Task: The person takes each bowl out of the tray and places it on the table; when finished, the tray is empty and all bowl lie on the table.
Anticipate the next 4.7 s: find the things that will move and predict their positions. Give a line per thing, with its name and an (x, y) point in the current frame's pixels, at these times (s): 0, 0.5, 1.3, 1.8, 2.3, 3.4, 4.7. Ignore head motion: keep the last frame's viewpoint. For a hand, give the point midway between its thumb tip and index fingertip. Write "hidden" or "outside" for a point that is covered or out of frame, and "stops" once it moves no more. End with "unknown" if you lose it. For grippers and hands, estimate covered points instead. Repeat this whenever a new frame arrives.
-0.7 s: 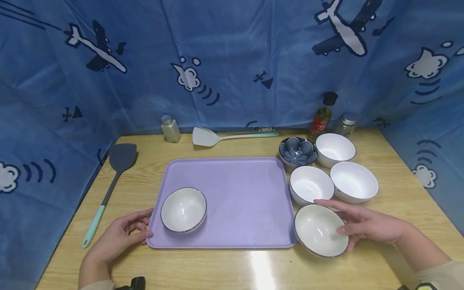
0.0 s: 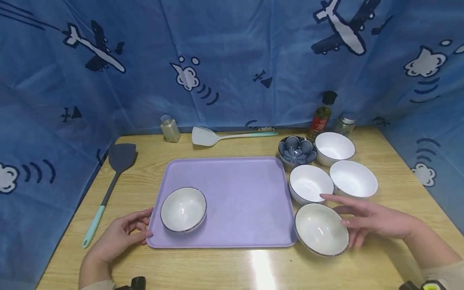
cream bowl with dark rim: (183, 210) (183, 210) (183, 210) (183, 210) (183, 210) (183, 210) (225, 204)
right hand: (328, 204) (339, 192) (286, 186) (257, 187) (230, 191) (199, 195) (238, 189)

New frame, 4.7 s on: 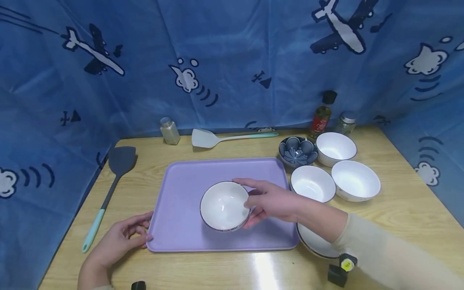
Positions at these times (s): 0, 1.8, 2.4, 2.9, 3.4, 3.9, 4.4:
cream bowl with dark rim: (225, 206) (372, 213) (388, 226) (384, 228) (379, 227) (376, 226) hidden
right hand: (238, 191) (374, 195) (391, 207) (386, 211) (381, 209) (380, 210) unknown

